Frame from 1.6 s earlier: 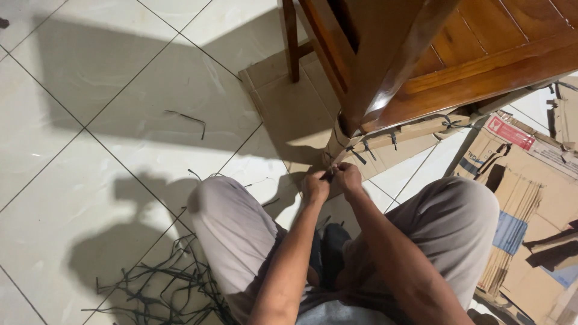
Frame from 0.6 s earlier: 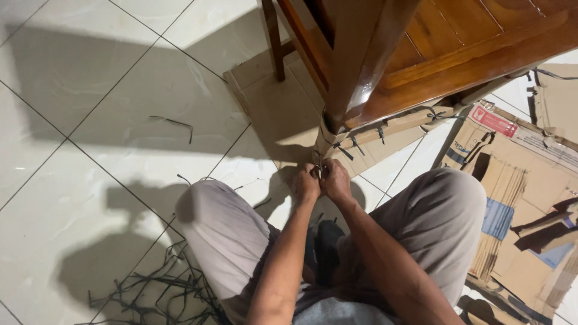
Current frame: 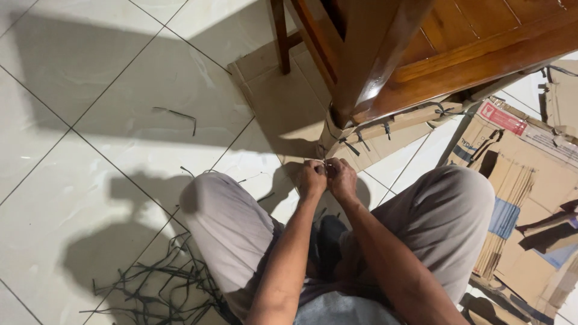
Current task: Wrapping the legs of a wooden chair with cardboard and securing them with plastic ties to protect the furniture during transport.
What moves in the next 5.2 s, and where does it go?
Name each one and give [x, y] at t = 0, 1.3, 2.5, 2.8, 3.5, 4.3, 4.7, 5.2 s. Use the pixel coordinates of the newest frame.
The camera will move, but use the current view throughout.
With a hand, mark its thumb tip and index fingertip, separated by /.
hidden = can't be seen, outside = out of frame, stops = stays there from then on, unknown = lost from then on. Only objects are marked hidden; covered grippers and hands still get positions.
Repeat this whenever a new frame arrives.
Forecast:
left hand: [320, 167]/[322, 167] [324, 163]/[322, 160] [313, 159]/[316, 159] [312, 158]/[313, 158] [318, 168]/[321, 167] [310, 155]/[312, 152] [317, 166]/[319, 163] [327, 164]/[326, 165]
right hand: [328, 167]/[326, 163] [327, 167]/[326, 161] [328, 169]/[328, 166] [331, 162]/[333, 162] [332, 168]/[333, 163] [329, 175]/[328, 169] [331, 165]/[333, 167] [324, 174]/[323, 177]

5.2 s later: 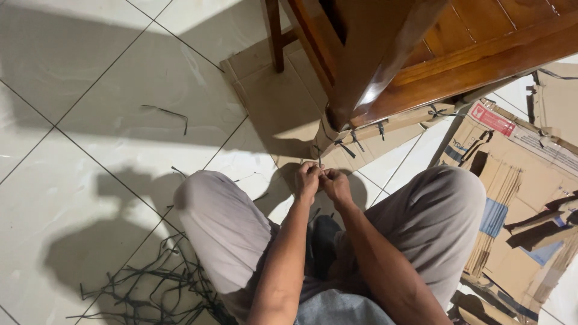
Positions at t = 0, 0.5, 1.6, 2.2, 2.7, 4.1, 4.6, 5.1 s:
left hand: [323, 165]/[321, 165] [315, 171]/[317, 167] [317, 175]/[319, 165] [313, 169]/[317, 168] [312, 166]/[316, 166] [317, 159]/[314, 161] stops
right hand: [320, 174]/[318, 177] [323, 160]/[324, 164] stops

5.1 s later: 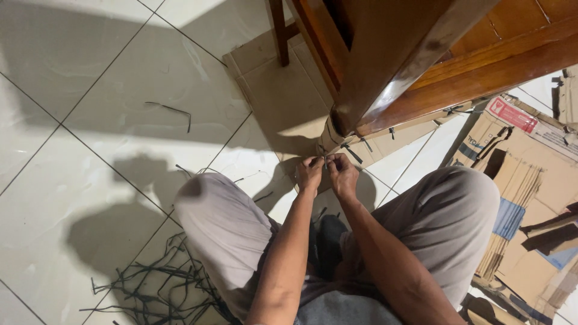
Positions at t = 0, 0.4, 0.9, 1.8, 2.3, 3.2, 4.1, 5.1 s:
right hand: [328, 162]/[329, 160] [330, 161]/[330, 158] [328, 164]/[327, 159] [327, 162]/[330, 160] [326, 161]/[326, 162] [329, 157]/[328, 161] [331, 160]/[329, 162] [340, 171]/[339, 173]

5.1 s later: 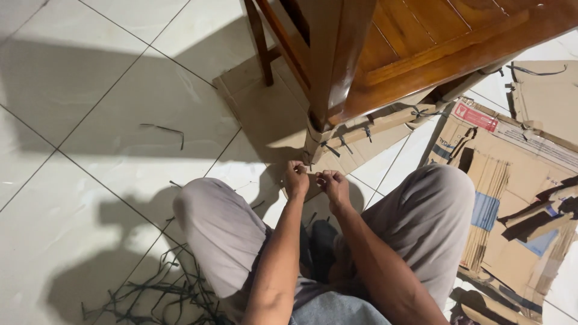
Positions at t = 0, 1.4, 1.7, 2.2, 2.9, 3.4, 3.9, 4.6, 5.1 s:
black plastic tie: [309, 162] [311, 151] stops
left hand: [301, 165]/[302, 164] [300, 132]/[306, 130] [288, 112]/[285, 123] [291, 96]/[296, 79] [293, 58]/[288, 57] [285, 36]/[289, 46] [286, 34]/[294, 44] [285, 37]/[297, 44] [296, 52]/[300, 40]
right hand: [324, 171]/[324, 173] [364, 133]/[364, 131] [382, 107]/[389, 96] [359, 107]/[390, 78] [350, 108]/[388, 78] [358, 112]/[390, 83] [328, 120]/[370, 85] [313, 123]/[373, 86] [318, 127]/[374, 82]

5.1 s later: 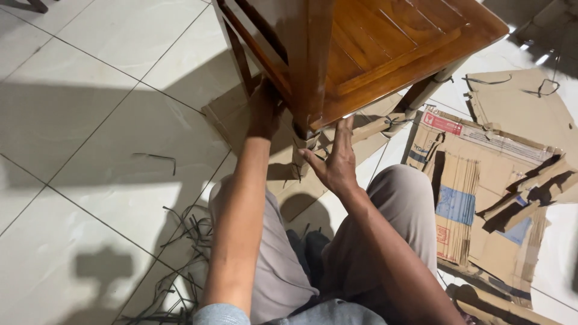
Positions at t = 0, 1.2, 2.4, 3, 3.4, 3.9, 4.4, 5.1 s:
glossy wooden chair: [357, 49] [349, 51] [299, 56] [293, 54] [271, 52] [263, 64] [265, 68] [248, 61]
left hand: [274, 86]/[278, 75] [322, 109]/[271, 79] [290, 143]/[249, 128] [268, 115]/[237, 105] [204, 103]/[190, 96] [303, 159]/[277, 148] [357, 176]/[295, 150] [332, 147]/[274, 134]
right hand: [299, 152]/[344, 109] [323, 148]/[338, 119] [432, 100]/[433, 99] [414, 102]/[392, 108] [341, 143]/[333, 143] [347, 145]/[332, 156] [373, 87]/[360, 82] [351, 75]/[334, 79]

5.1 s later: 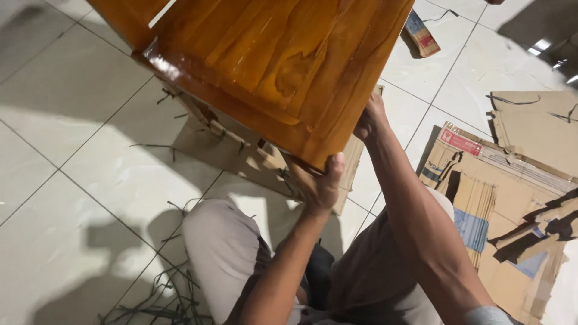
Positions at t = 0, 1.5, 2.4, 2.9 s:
glossy wooden chair: [266, 59] [265, 54] [252, 57] [264, 73]
left hand: [345, 154]/[286, 136] [247, 148]/[203, 152] [196, 142]/[165, 152] [187, 132]/[132, 142]
right hand: [372, 80]/[353, 83] [369, 73]/[383, 50] [345, 97]/[360, 78] [336, 163]/[359, 153]

